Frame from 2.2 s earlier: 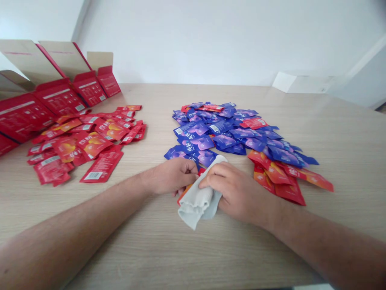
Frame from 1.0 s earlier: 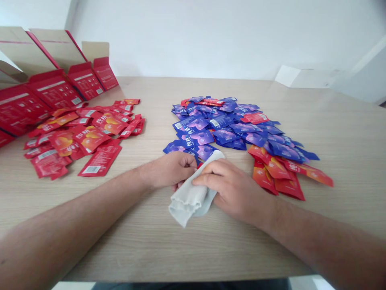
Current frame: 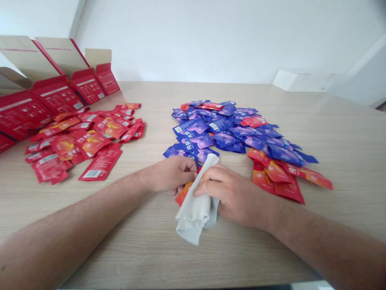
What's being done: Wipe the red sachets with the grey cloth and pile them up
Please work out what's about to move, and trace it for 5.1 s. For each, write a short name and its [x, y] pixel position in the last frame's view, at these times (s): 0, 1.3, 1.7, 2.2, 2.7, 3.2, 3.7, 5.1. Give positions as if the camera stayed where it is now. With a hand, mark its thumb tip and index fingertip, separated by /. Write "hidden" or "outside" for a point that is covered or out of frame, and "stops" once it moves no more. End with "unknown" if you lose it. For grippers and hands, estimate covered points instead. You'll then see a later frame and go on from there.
grey cloth: [197, 203] [194, 200] [198, 194] [195, 205] [193, 212] [198, 195] [195, 202] [215, 165]
right hand: [213, 196]/[196, 196] [206, 199]/[191, 196] [207, 194]/[194, 191] [208, 199]/[194, 197] [205, 203]/[193, 202] [209, 194]/[196, 191] [207, 198]/[194, 195] [226, 163]/[216, 152]

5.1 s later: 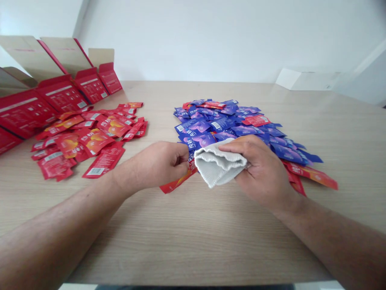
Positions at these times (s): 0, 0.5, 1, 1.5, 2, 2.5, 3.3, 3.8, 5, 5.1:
grey cloth: [218, 163] [219, 164] [210, 173] [189, 218] [199, 193] [197, 202] [195, 219] [198, 197] [195, 207] [193, 217]
red sachet: hidden hidden [186, 196] [188, 192] [194, 188] [190, 187] [188, 191] [190, 186] [189, 189] [188, 191]
right hand: [229, 160]/[219, 149] [229, 160]/[218, 150] [223, 167]/[211, 159] [199, 208]/[189, 205] [208, 192]/[196, 191] [208, 195]/[194, 196] [206, 207]/[192, 208] [208, 196]/[194, 195] [207, 200]/[193, 200] [205, 206]/[191, 206]

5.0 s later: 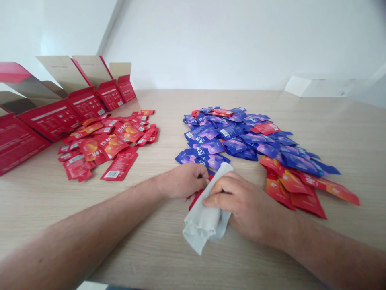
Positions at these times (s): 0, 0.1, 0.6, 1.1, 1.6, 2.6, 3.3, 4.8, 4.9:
grey cloth: [206, 213] [204, 222] [208, 201] [206, 220] [206, 214] [206, 221] [205, 226] [206, 212] [206, 213]
red sachet: [200, 195] [198, 197] [203, 192] [199, 198] [197, 198] [197, 198] [197, 200] [88, 133] [89, 133]
left hand: [207, 185]/[206, 189] [208, 185]/[206, 189] [208, 184]/[206, 189] [207, 184]/[206, 189] [208, 185]/[206, 189] [210, 186]/[207, 190] [209, 186]/[207, 190] [94, 115]/[88, 114] [93, 116]/[88, 115]
right hand: [217, 206]/[204, 206] [216, 212]/[202, 212] [218, 201]/[205, 199] [217, 211]/[204, 210] [217, 209]/[205, 207] [217, 211]/[205, 210] [216, 215]/[205, 214] [224, 201]/[202, 200] [224, 202]/[202, 200]

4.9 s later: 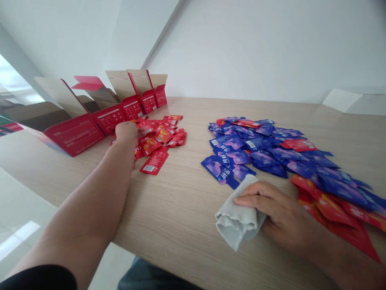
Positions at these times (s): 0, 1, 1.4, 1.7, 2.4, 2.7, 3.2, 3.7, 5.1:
grey cloth: [239, 216] [238, 216] [240, 216] [243, 216] [247, 217] [247, 218] [248, 218] [248, 217] [258, 182]
red sachet: [138, 131] [147, 133] [150, 134] stops
red sachet: hidden hidden hidden hidden hidden [251, 157] [252, 152] [255, 135] [239, 170]
right hand: [256, 210]/[236, 203] [253, 212]/[236, 207] [254, 213]/[238, 207] [257, 213]/[241, 208] [260, 214]/[244, 206] [261, 214]/[245, 208] [261, 214]/[245, 208] [261, 215]/[246, 209] [256, 184]/[248, 175]

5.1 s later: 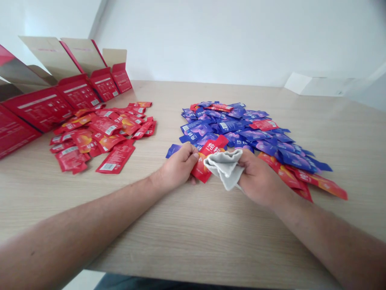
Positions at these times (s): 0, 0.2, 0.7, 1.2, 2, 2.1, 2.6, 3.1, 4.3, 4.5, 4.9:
grey cloth: [224, 167] [225, 166] [223, 176] [248, 158] [204, 203] [208, 187] [203, 202] [205, 203] [208, 191] [205, 207] [207, 199]
red sachet: [208, 157] [208, 156] [208, 168] [201, 181] stops
left hand: [200, 155]/[198, 159] [201, 154]/[197, 157] [202, 164]/[197, 169] [200, 171]/[194, 176] [206, 178]/[199, 184] [206, 178]/[200, 184] [205, 177]/[200, 184] stops
right hand: [223, 169]/[215, 161] [223, 168]/[214, 158] [222, 180]/[211, 173] [237, 160]/[232, 155] [214, 195]/[203, 194] [217, 189]/[205, 187] [215, 196]/[203, 195] [216, 197]/[204, 195] [218, 192]/[205, 190] [216, 199]/[204, 199] [217, 195]/[205, 193]

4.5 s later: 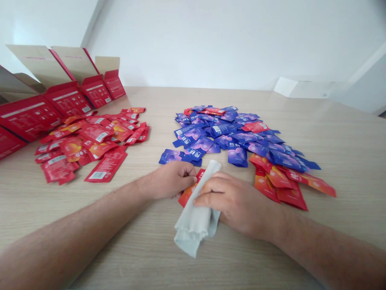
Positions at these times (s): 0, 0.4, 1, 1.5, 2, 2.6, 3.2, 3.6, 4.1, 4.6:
grey cloth: [197, 213] [199, 204] [197, 214] [200, 202] [201, 199] [202, 195] [199, 211] [199, 211] [200, 198] [201, 199]
right hand: [208, 204]/[196, 204] [210, 200]/[197, 198] [209, 202]/[197, 202] [210, 199]/[198, 197] [212, 198]/[199, 195] [215, 194]/[199, 192] [210, 203]/[198, 201] [210, 202]/[198, 201] [215, 196]/[200, 194] [215, 196]/[199, 194]

